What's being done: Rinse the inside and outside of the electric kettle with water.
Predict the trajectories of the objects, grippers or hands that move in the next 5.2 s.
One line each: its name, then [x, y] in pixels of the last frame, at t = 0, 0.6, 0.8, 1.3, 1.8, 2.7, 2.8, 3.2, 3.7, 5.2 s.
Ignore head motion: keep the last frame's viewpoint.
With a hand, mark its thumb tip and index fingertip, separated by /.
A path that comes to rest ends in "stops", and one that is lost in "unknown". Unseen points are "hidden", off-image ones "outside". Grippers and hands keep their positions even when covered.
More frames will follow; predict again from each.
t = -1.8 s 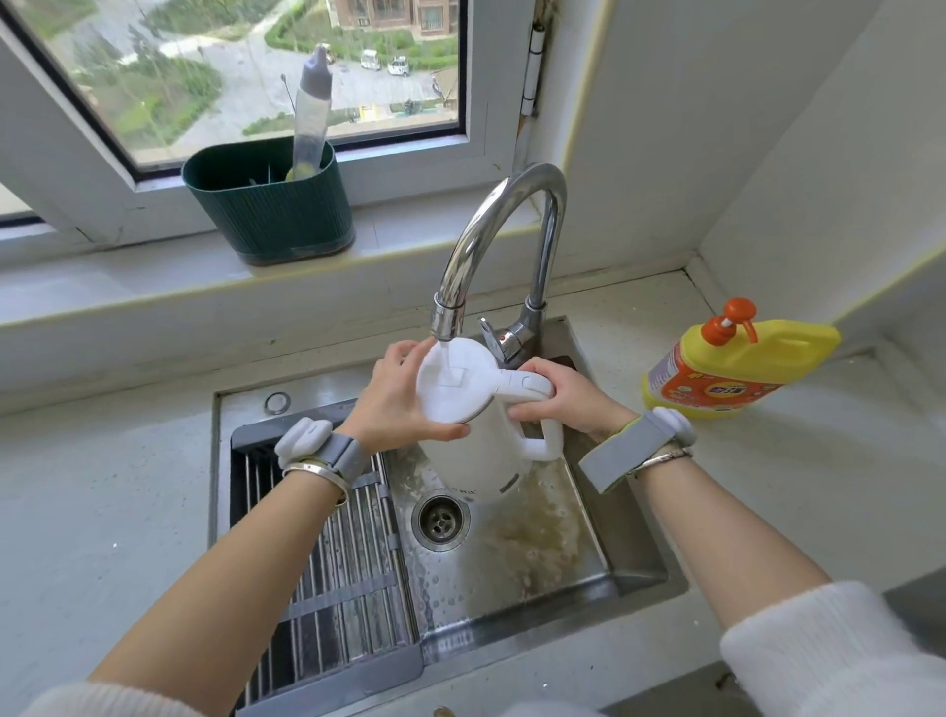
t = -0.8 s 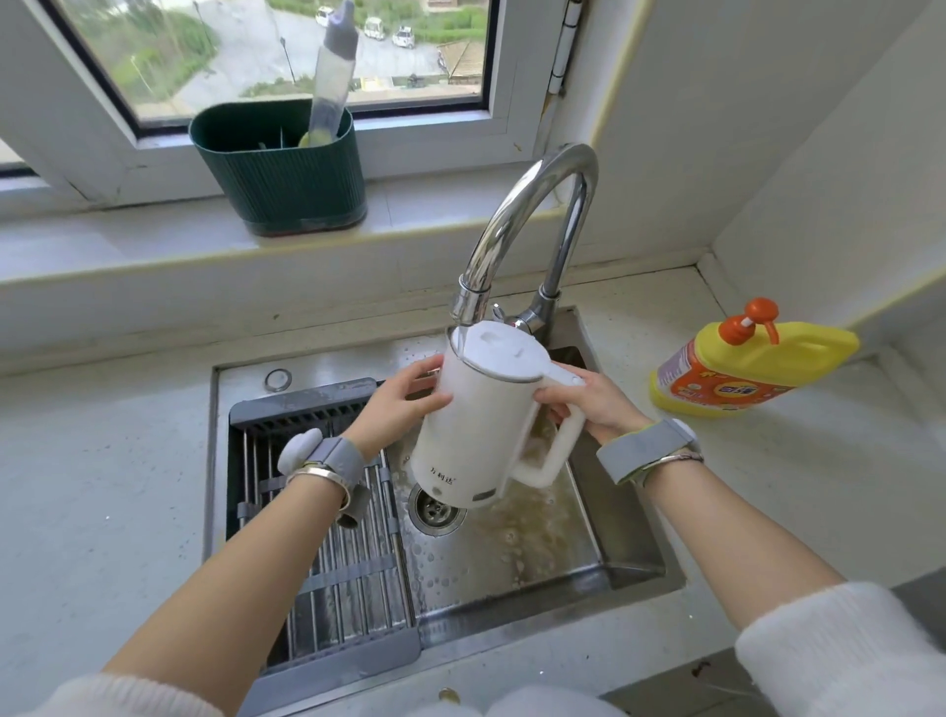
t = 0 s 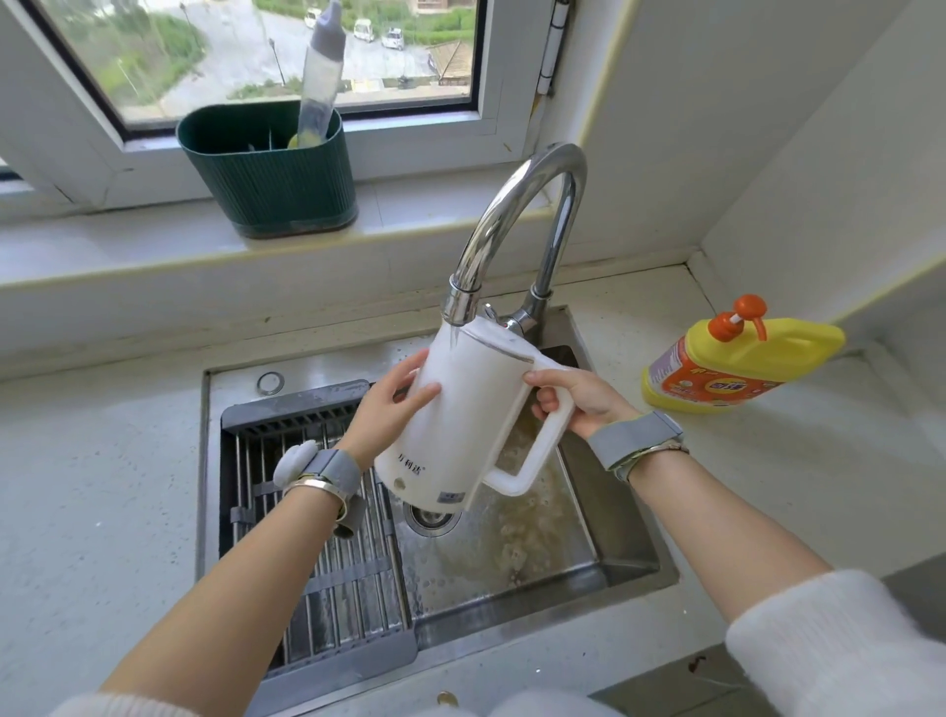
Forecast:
white electric kettle: [458, 418] [448, 408] [454, 398] [469, 403] [461, 418] [469, 399] [466, 409] [459, 434] [481, 444] [457, 443]
left hand: [437, 380]/[433, 348] [407, 365]/[409, 359] [426, 400]/[415, 368] [464, 380]/[390, 381] [461, 451]/[420, 378] [427, 477]/[445, 388] [440, 473]/[430, 376] [450, 435]/[394, 388] [422, 403]/[422, 397] [444, 397]/[439, 378]
right hand: [522, 382]/[522, 373] [477, 411]/[480, 354] [486, 415]/[489, 355] [485, 441]/[457, 396] [528, 418]/[535, 393] [531, 386]/[527, 379] [531, 386]/[525, 374] [490, 436]/[485, 435] [501, 423]/[509, 414] [489, 402]/[487, 364]

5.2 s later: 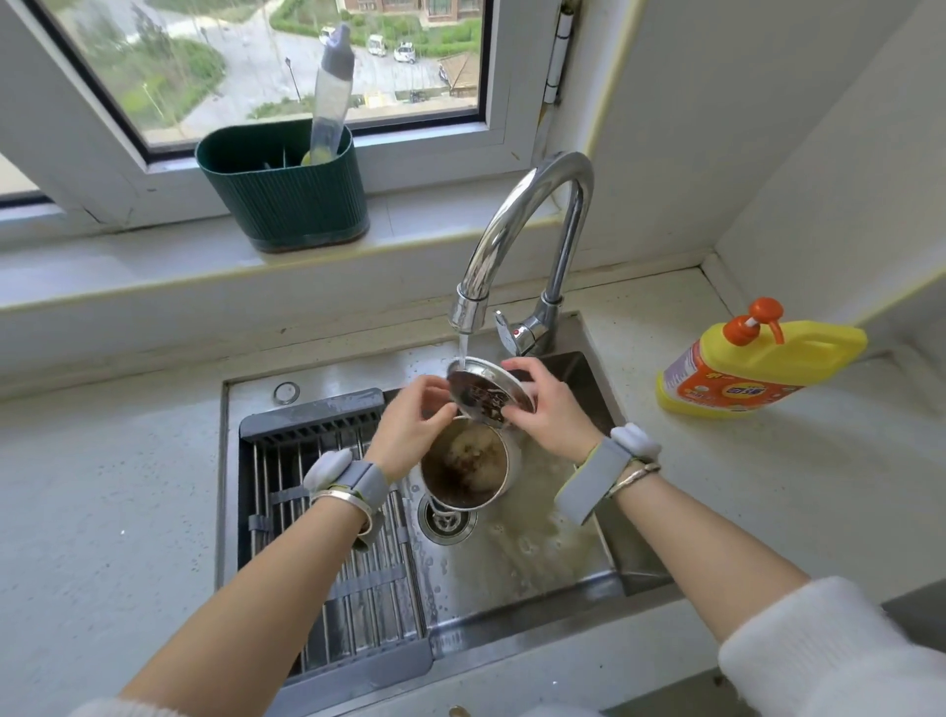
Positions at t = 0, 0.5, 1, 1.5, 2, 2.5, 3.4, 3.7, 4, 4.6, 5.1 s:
white electric kettle: [470, 451] [456, 475] [483, 469] [461, 464] [473, 456] [469, 468] [477, 441] [476, 441] [472, 440] [478, 438] [479, 433]
left hand: [457, 405]/[451, 386] [433, 388]/[434, 378] [458, 374]/[457, 363] [431, 383]/[427, 369] [423, 446]/[414, 446] [426, 484]/[418, 463] [444, 454]/[427, 428] [444, 455]/[424, 427] [441, 456]/[424, 429] [450, 459]/[436, 425] [531, 474]/[512, 427]
right hand: [501, 410]/[499, 372] [464, 384]/[458, 366] [501, 371]/[497, 351] [469, 383]/[468, 373] [527, 389]/[535, 384] [532, 439]/[550, 419] [556, 405]/[561, 395] [554, 412]/[560, 398] [553, 414]/[560, 399] [545, 429]/[566, 398] [558, 434]/[560, 417]

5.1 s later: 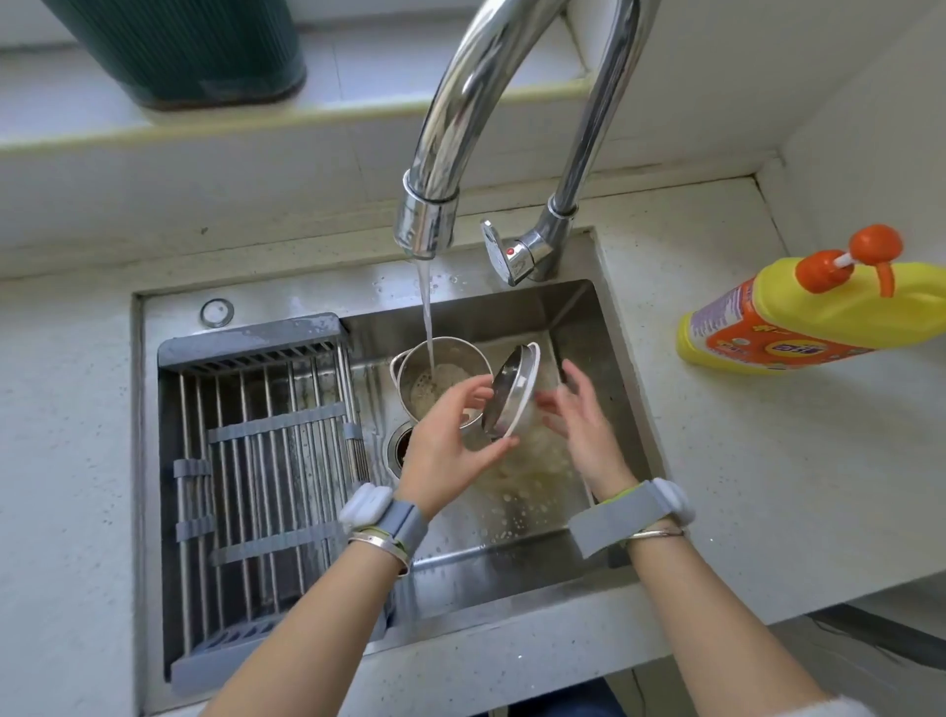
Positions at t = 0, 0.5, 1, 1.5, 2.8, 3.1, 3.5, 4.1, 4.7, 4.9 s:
white electric kettle: [451, 384] [454, 386] [462, 425] [513, 474] [421, 399] [427, 385] [428, 396] [429, 396] [426, 404] [424, 407]
left hand: [513, 438]/[494, 378] [415, 376]/[406, 362] [378, 378]/[379, 372] [378, 400]/[379, 397] [454, 394]/[440, 369] [461, 417]/[481, 393] [409, 385]/[404, 347] [389, 410]/[393, 358] [379, 437]/[382, 400] [368, 441]/[371, 400]
right hand: [551, 389]/[556, 365] [487, 416]/[514, 405] [478, 423]/[498, 401] [456, 425]/[491, 397] [506, 373]/[509, 370] [504, 374]/[502, 363] [502, 312]/[522, 259] [495, 283]/[505, 252] [497, 368]/[496, 317] [499, 373]/[498, 324]

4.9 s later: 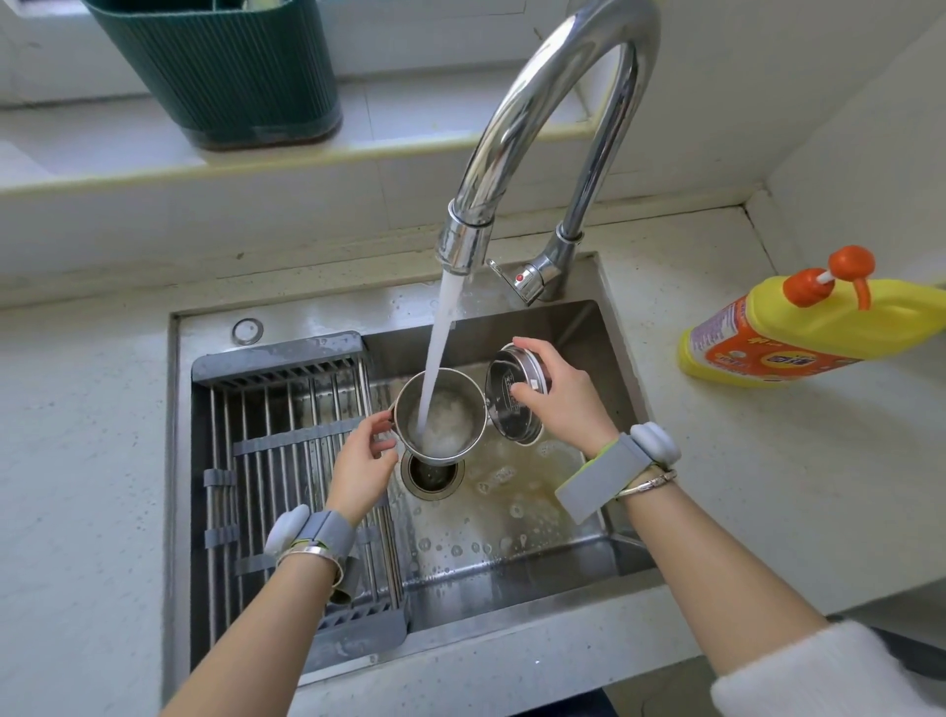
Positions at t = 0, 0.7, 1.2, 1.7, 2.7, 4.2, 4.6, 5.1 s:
white electric kettle: [443, 417] [467, 404] [465, 430] [461, 408] [465, 414] [527, 506] [442, 455] [468, 441]
left hand: [390, 450]/[392, 412] [413, 436]/[408, 383] [433, 432]/[398, 421] [415, 403]/[399, 397] [452, 401]/[449, 398] [392, 457]/[388, 442] [411, 470]/[388, 423] [470, 482]/[486, 466]
right hand: [514, 383]/[513, 338] [548, 409]/[561, 364] [545, 417]/[548, 365] [564, 387]/[566, 341] [517, 410]/[515, 377] [441, 475]/[469, 452] [491, 459]/[501, 436] [565, 399]/[531, 404]

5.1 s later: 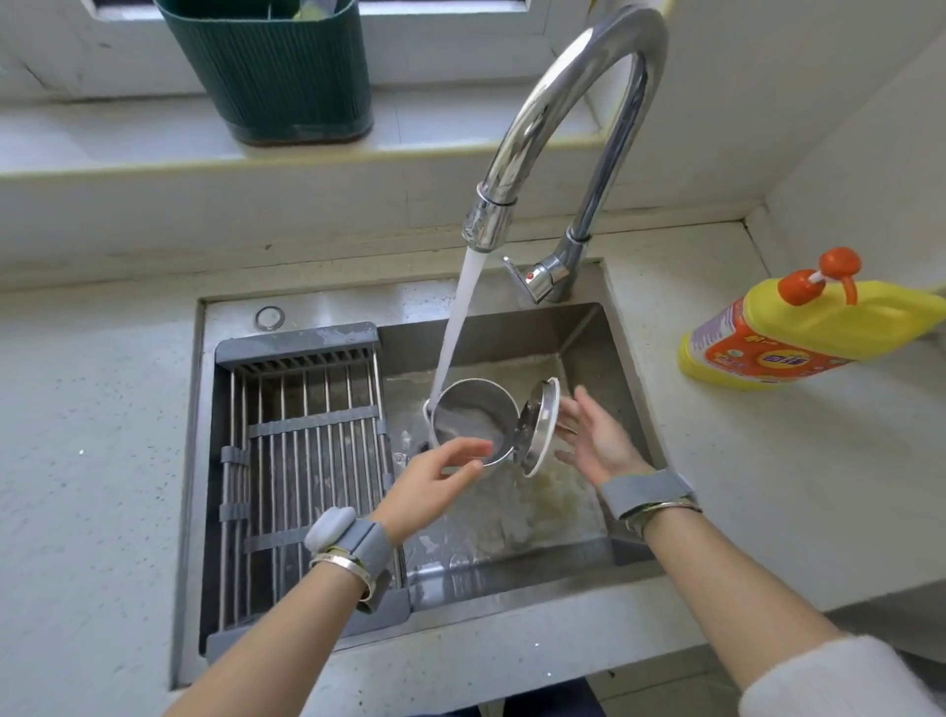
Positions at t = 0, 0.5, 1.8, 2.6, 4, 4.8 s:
white electric kettle: [477, 424] [473, 429] [439, 393] [445, 392] [525, 473] [448, 403]
left hand: [478, 462]/[493, 449] [406, 448]/[412, 435] [515, 432]/[514, 375] [498, 427]/[496, 373] [410, 397]/[405, 385] [347, 351]/[355, 343]
right hand: [570, 390]/[537, 395] [518, 417]/[534, 375] [511, 281]/[524, 258] [519, 253]/[528, 259] [464, 431]/[496, 419] [441, 344]/[480, 350]

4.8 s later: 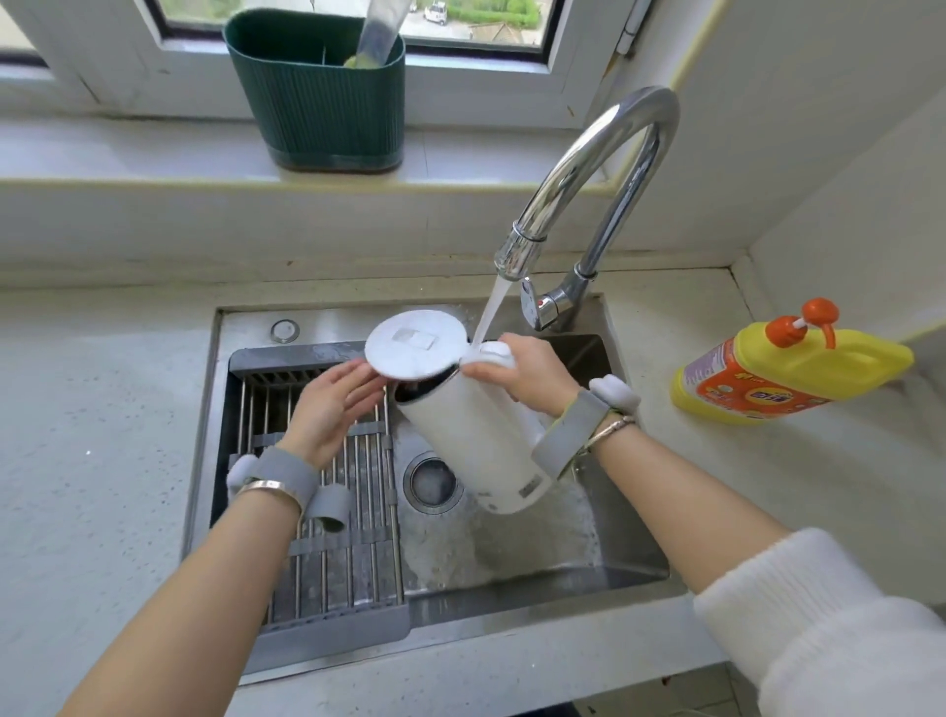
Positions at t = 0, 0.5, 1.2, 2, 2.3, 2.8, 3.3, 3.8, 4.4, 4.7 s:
white electric kettle: [466, 421] [428, 428] [489, 395] [477, 416] [476, 415] [475, 412] [470, 415] [470, 427] [470, 423] [495, 430]
left hand: [369, 367]/[373, 360] [351, 344]/[349, 329] [424, 350]/[425, 345] [405, 391]/[422, 373] [391, 385]/[402, 367] [399, 364]/[421, 364] [398, 368]/[420, 369] [404, 379]/[424, 381] [408, 375]/[423, 377] [439, 358]/[434, 349]
right hand: [460, 365]/[496, 373] [439, 349]/[456, 364] [515, 392]/[533, 389] [532, 430]/[537, 401] [528, 428]/[533, 397] [528, 424]/[535, 400] [537, 396]/[527, 411] [527, 408]/[525, 427] [520, 432]/[525, 420] [500, 418]/[504, 393]

